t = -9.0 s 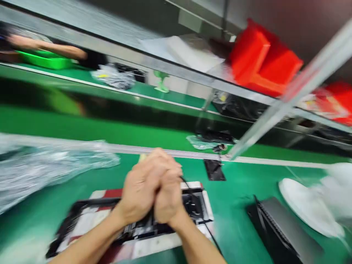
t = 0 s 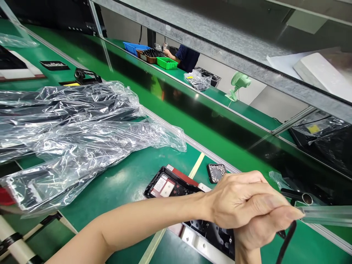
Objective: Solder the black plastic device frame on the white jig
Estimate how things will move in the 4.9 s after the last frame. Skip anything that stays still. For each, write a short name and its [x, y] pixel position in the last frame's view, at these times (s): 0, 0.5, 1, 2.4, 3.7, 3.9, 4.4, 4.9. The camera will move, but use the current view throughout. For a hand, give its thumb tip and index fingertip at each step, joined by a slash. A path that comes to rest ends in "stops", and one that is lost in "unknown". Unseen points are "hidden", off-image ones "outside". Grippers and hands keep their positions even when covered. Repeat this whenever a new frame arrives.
left hand: [281, 202]/[295, 204] [214, 189]/[211, 192] [195, 208]/[192, 201] [192, 208]/[191, 204] stops
right hand: [293, 212]/[247, 203] [311, 214]/[249, 209] [311, 212]/[248, 208] [309, 212]/[248, 208] [307, 215]/[247, 210] [306, 214]/[247, 209] [303, 210]/[245, 207] [305, 212]/[245, 208]

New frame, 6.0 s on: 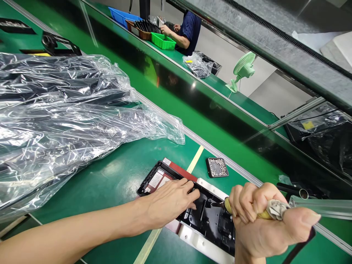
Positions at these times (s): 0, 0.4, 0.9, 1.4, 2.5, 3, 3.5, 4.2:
right hand: [349, 233]/[259, 214] [347, 228]/[258, 213] [321, 210]/[260, 215] [322, 209]/[260, 213] [319, 207]/[260, 212] [316, 206]/[260, 213] [325, 208]/[261, 214] [323, 208]/[263, 215]

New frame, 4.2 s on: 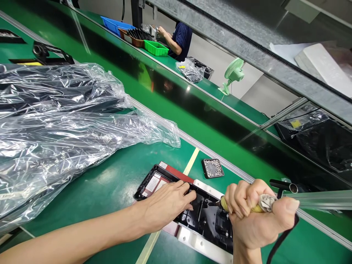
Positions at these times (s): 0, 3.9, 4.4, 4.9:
yellow-handled soldering iron: [251, 205] [320, 202] stops
clear plastic bag: [96, 147] [96, 147] [112, 142] [217, 127]
left hand: [188, 206]/[187, 202] [182, 179]/[184, 165] [143, 119]/[137, 124] [211, 125]/[209, 117]

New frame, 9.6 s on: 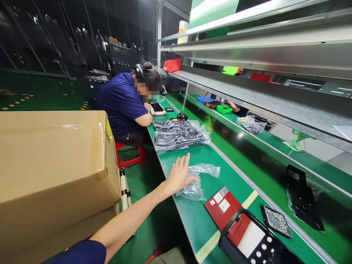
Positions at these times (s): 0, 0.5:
clear plastic bag: [197, 181] [203, 165]
left hand: [200, 175]/[191, 156] [200, 183]/[203, 175]

